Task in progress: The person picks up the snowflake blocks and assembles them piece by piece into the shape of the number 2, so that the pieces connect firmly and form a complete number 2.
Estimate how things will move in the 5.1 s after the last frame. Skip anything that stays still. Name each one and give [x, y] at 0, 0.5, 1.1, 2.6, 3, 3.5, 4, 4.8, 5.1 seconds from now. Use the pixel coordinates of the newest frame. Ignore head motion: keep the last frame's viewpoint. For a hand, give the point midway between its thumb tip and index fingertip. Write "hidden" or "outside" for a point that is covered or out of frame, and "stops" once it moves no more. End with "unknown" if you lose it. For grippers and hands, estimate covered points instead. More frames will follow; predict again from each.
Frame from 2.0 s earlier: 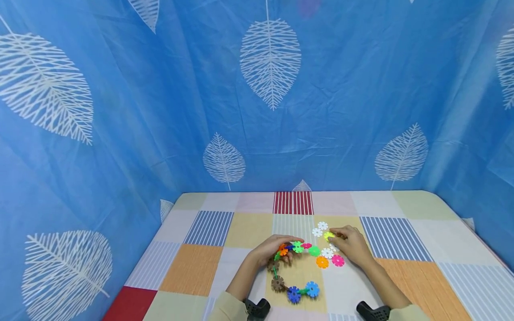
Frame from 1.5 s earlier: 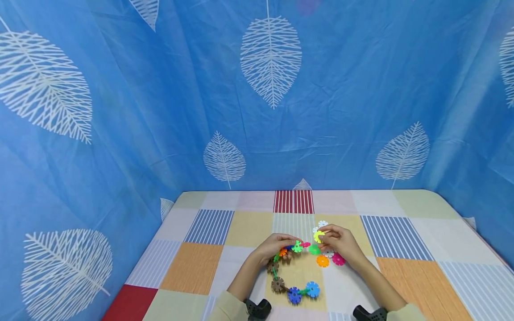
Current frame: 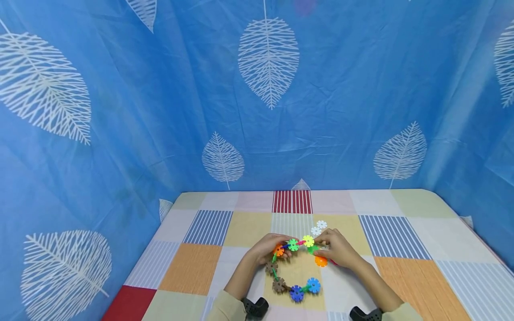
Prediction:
green snowflake block: [312, 249] [319, 237] [317, 237] [315, 240] stops
white snowflake block: hidden hidden hidden [338, 245] [336, 236] [324, 237] [321, 239] stops
right hand: [315, 249] [320, 241] [320, 241] [335, 246] [334, 238] [327, 236] [324, 239] stops

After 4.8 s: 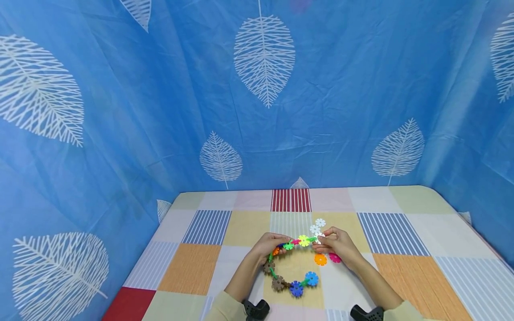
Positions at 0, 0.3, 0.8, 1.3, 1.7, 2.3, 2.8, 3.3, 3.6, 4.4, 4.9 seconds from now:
multicolored snowflake block chain: [272, 256] [273, 257] [272, 256] [271, 243] [278, 232] [274, 218] [290, 221] [293, 221] [293, 221] [306, 220] [307, 220]
yellow snowflake block: [304, 240] [304, 240] [304, 239] [305, 232] [311, 226] [302, 228] [288, 249] [288, 251] [288, 251] [292, 247] [294, 246]
green snowflake block: [312, 239] [312, 239] [312, 237] [313, 230] [319, 224] [308, 231] [287, 257] [286, 259] [286, 258] [287, 253] [290, 253]
white snowflake block: [319, 238] [319, 238] [319, 236] [321, 231] [327, 228] [316, 234] [285, 265] [283, 265] [283, 264] [283, 258] [286, 258]
white snowflake block: [314, 229] [314, 229] [314, 229] [314, 229] [314, 229] [314, 229] [314, 229] [314, 229] [314, 229] [329, 231] [320, 234]
white snowflake block: [320, 222] [320, 222] [320, 222] [320, 222] [320, 222] [320, 222] [320, 222] [320, 222] [320, 222] [339, 230] [338, 227]
left hand: [293, 241] [293, 241] [294, 239] [282, 231] [273, 244] [256, 225] [259, 211] [255, 212] [268, 237] [289, 260] [288, 258]
right hand: [323, 238] [323, 238] [322, 235] [317, 231] [324, 226] [313, 233] [290, 263] [300, 249] [315, 222] [332, 231] [320, 237]

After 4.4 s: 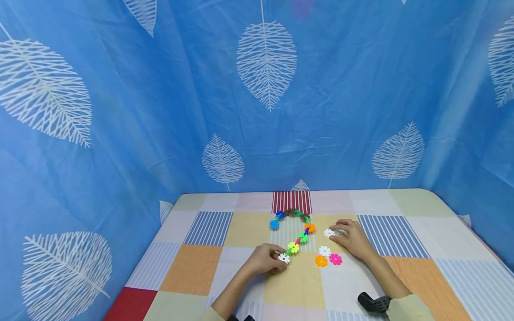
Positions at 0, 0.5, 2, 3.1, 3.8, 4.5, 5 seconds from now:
white snowflake block: [329, 233] [321, 235] [293, 253] stops
pink snowflake block: [336, 259] [336, 259] [336, 259] [317, 252] [304, 252] stops
right hand: [333, 233] [321, 239] [297, 252] [320, 251] [307, 252] stops

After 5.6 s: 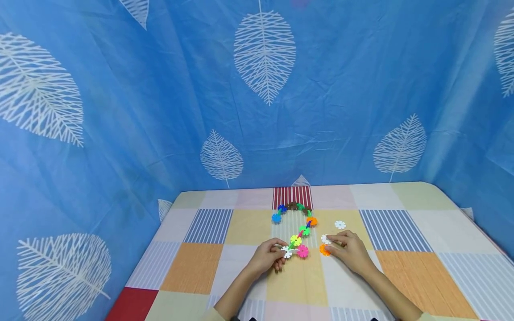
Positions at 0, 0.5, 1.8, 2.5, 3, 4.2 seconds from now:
white snowflake block: [326, 239] [327, 238] [311, 253] [311, 252] stops
left hand: [290, 252] [290, 251] [288, 252] [299, 245] [313, 252] [312, 250]
right hand: [329, 242] [329, 240] [314, 256] [333, 248] [323, 247] [321, 247]

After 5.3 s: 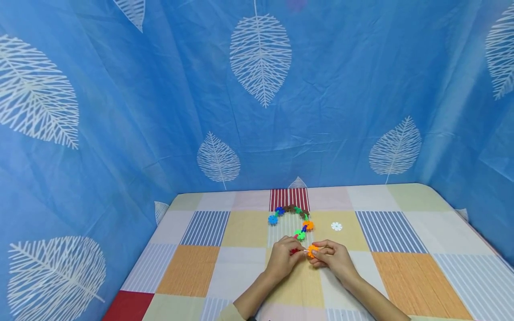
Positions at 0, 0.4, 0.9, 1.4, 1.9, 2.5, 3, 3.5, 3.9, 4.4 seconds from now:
white snowflake block: [337, 226] [337, 226] [337, 226] [337, 226] [336, 227] [323, 249] [322, 251] [322, 250] [322, 251] [320, 254]
right hand: [316, 251] [315, 250] [314, 250] [318, 244] [335, 229] [325, 250] [325, 254] [324, 252] [323, 254] [320, 256]

